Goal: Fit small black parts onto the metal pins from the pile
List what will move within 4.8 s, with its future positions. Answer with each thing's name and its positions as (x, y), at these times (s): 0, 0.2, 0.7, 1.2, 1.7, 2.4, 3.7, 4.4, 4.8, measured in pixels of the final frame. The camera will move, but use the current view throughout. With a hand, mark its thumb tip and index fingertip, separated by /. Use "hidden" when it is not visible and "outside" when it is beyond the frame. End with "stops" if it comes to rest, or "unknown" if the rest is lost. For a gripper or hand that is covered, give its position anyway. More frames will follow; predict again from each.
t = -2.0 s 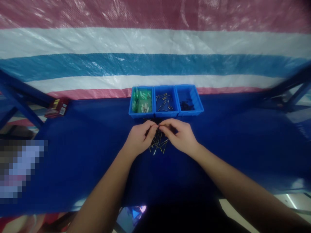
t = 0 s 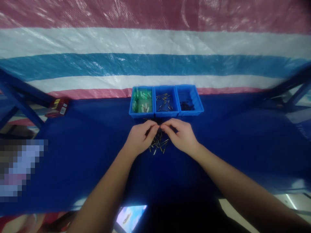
left hand: (157, 127)/(157, 128) (158, 127)/(157, 128) (160, 130)/(161, 126) (156, 125)/(156, 123) (153, 123)/(155, 120) (154, 124)/(156, 121) (158, 128)/(159, 125) (158, 128)/(158, 124) (157, 127)/(157, 126)
right hand: (162, 127)/(161, 129) (162, 127)/(160, 127) (164, 126)/(159, 121) (162, 125)/(163, 123) (169, 117)/(169, 108) (166, 127)/(158, 124) (164, 127)/(161, 126) stops

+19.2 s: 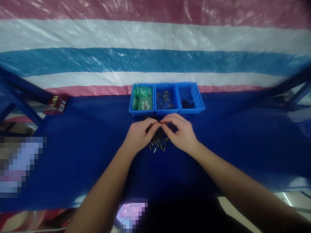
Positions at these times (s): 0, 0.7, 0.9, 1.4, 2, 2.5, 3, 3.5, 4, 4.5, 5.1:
metal pin with black part: (160, 123) (161, 122) (160, 123) (159, 123) (160, 123) (160, 123) (161, 122) (160, 122) (166, 117) (182, 106) hidden
right hand: (163, 125)/(161, 124) (162, 124)/(163, 119) (163, 123)/(162, 122) (162, 125)/(160, 122) (161, 125)/(160, 122) (161, 125)/(160, 122) (162, 124)/(161, 122) (162, 125)/(161, 122) (167, 117)/(167, 116) (184, 105)/(184, 104) (185, 104)/(186, 104)

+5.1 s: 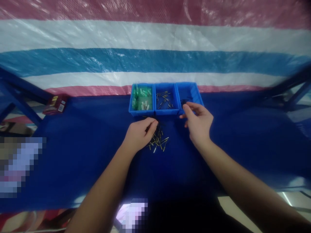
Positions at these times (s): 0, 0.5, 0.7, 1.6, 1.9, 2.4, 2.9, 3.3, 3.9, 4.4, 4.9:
left hand: (156, 123)/(157, 124) (156, 124)/(157, 124) (156, 124)/(157, 124) (160, 129)/(161, 126) (160, 128)/(160, 126) (156, 124)/(157, 123) stops
right hand: (184, 104)/(185, 104) (164, 128)/(160, 126) (165, 128)/(160, 127) (163, 124)/(162, 118) (162, 125)/(160, 120) (162, 125)/(161, 121) stops

